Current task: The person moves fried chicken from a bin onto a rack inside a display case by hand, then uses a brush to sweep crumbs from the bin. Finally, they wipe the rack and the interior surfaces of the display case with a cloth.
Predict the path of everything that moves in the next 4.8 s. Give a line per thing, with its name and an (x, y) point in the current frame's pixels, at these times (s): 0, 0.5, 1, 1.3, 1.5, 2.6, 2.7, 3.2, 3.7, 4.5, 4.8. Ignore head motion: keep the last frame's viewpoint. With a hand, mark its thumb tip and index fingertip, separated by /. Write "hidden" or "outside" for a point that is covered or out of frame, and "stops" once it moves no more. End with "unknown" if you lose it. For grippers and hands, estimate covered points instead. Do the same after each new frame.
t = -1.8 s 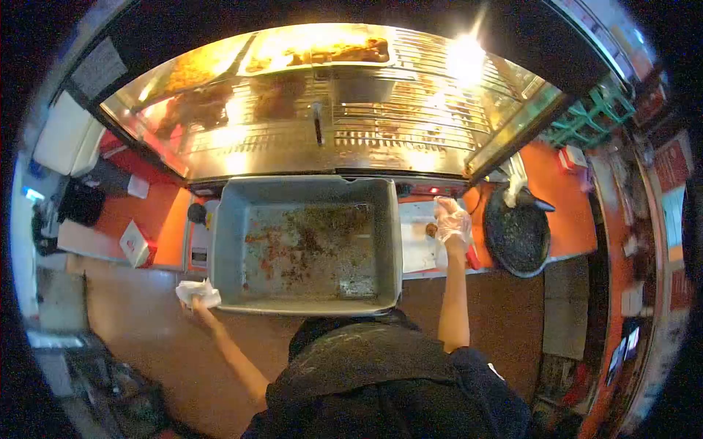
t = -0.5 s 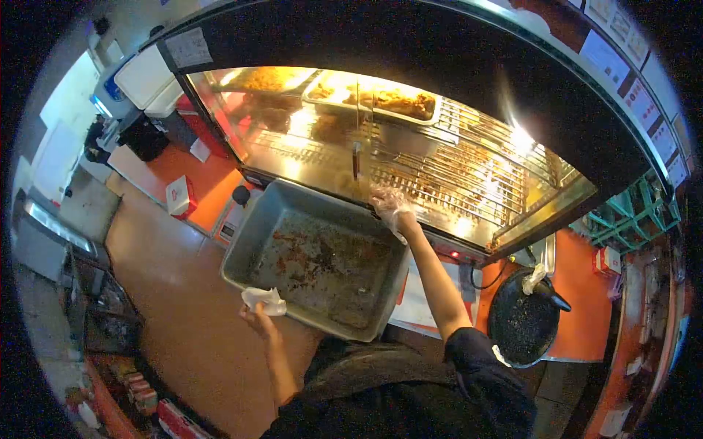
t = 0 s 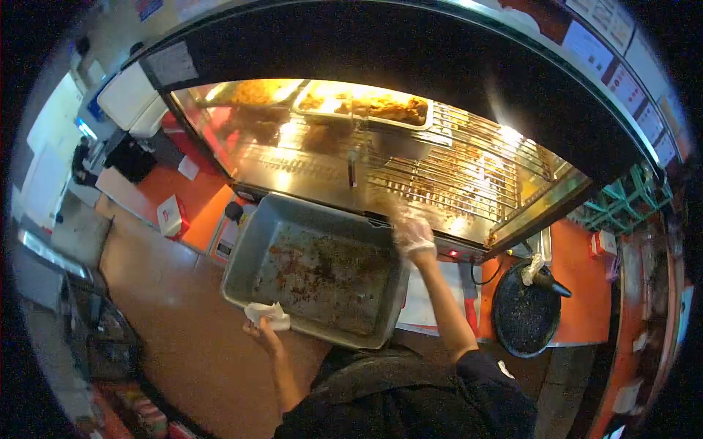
crumpled white cloth: (268, 315) (268, 316) (267, 315) (268, 316) (267, 316) (271, 323) (272, 321) (273, 329) (275, 326) (279, 331) (279, 334)
left hand: (263, 317)/(254, 317) (262, 316)/(253, 315) (263, 317)/(251, 316) (264, 316)/(253, 316) (262, 313)/(253, 314) (268, 321)/(255, 319) (268, 319)/(255, 318) (269, 326)/(256, 322) (273, 326)/(257, 320) (273, 330)/(262, 324) (273, 333)/(263, 328)
right hand: (401, 231)/(397, 218) (391, 218)/(394, 205) (458, 236)/(465, 222) (437, 219)/(444, 219) (441, 216)/(448, 212) (455, 194)/(458, 195) (446, 195)/(449, 196) (436, 197)/(437, 199) (413, 206)/(412, 210) (403, 186)/(409, 177) (387, 201)/(392, 200)

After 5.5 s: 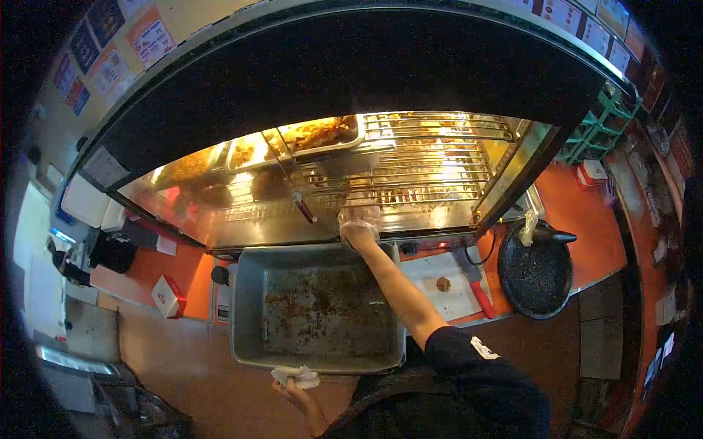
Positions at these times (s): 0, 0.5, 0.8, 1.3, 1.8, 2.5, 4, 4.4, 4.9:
crumpled white cloth: (295, 376) (294, 379) (280, 377) (270, 368) (270, 361) (278, 355) stops
wooden-handled brush: hidden (431, 219) (453, 214) (460, 224) (399, 218) hidden (423, 218) (360, 216) (359, 211)
left hand: (286, 376)/(276, 372) (287, 378)/(280, 373) (275, 377)/(264, 375) (266, 368)/(255, 364) (265, 361)/(257, 356) (272, 352)/(262, 352) stops
right hand: (344, 218)/(353, 203) (417, 229)/(427, 212) (434, 235)/(442, 221) (453, 241)/(457, 238) (392, 233)/(402, 223) (361, 220)/(364, 214) (408, 242)/(415, 233) (349, 235)/(349, 217) (350, 238)/(345, 220)

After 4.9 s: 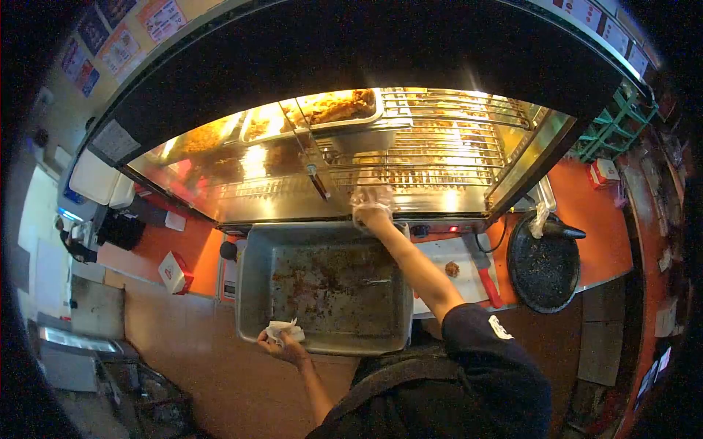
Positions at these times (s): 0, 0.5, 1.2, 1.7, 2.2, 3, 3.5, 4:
right hand: (361, 217)/(357, 199) (365, 208)/(368, 197) (361, 181)/(364, 166) (370, 190)/(372, 191) (364, 193)/(373, 180) (359, 209)/(361, 193) (380, 215)/(382, 195) (366, 206)/(360, 190)

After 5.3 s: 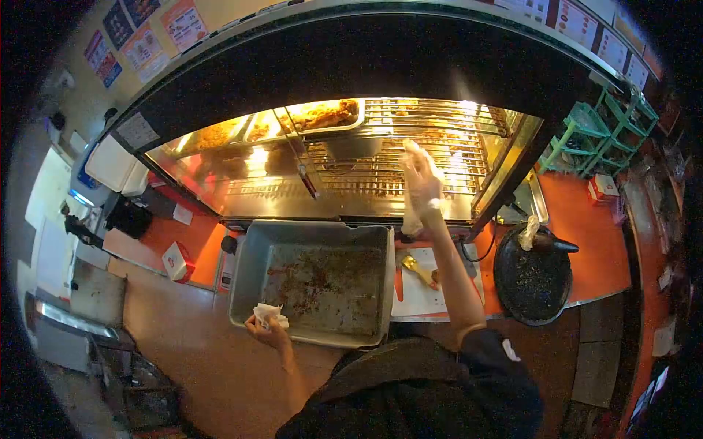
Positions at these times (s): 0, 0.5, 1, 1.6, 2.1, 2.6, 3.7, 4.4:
crumpled white cloth: (270, 315) (269, 316) (271, 317) (270, 316) (270, 317) (270, 316) (404, 164) (405, 161)
left hand: (265, 314)/(259, 316) (269, 315)/(260, 318) (267, 313)/(260, 317) (267, 314)/(263, 316) (265, 313)/(261, 317) (265, 313)/(265, 317) (395, 174)/(398, 167) (401, 161)/(404, 161)
right hand: (409, 173)/(409, 154) (386, 141)/(391, 135) (358, 140)/(360, 138) (417, 148)/(416, 137) (402, 102)/(403, 99) (443, 126)/(446, 127) (461, 269)/(461, 268) (424, 271)/(427, 267)

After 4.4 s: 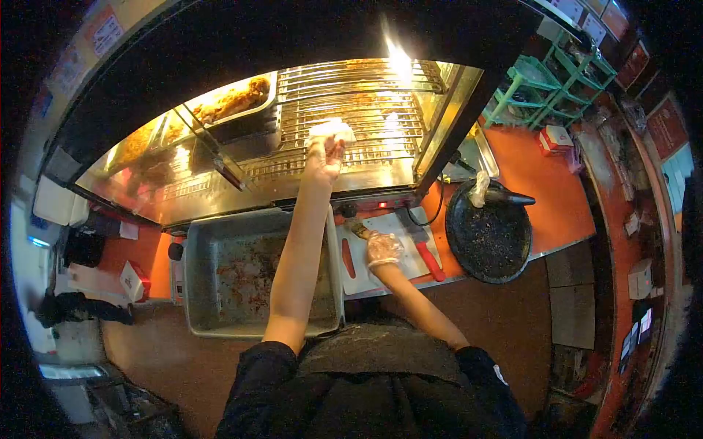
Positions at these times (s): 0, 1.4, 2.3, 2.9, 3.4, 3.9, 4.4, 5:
wooden-handled brush: (368, 236) (375, 239) (374, 240) (373, 235) (376, 227) (376, 227) (384, 223) (388, 212)
right hand: (371, 244)/(373, 239) (385, 249)/(380, 243) (381, 250)/(382, 247) (380, 246)/(384, 244) (385, 241)/(392, 241) (386, 241)/(391, 241) (392, 239)/(397, 238) (395, 228)/(399, 230)

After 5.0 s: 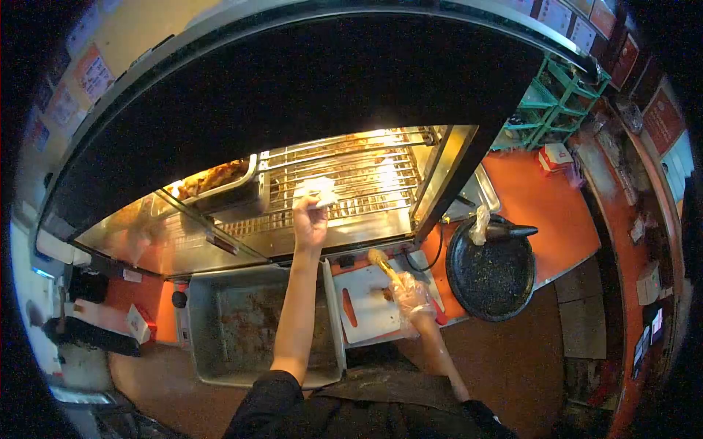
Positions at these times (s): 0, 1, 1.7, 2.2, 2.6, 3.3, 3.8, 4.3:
wooden-handled brush: (386, 267) (379, 265) (385, 252) (402, 215) (403, 203) (399, 186) (381, 174) (364, 204)
right hand: (393, 283)/(398, 283) (388, 283)/(393, 279) (396, 271)/(399, 266) (409, 248)/(413, 245) (400, 240)/(405, 233) (377, 228)/(386, 220) (362, 188)/(367, 182) (364, 240)/(367, 231)

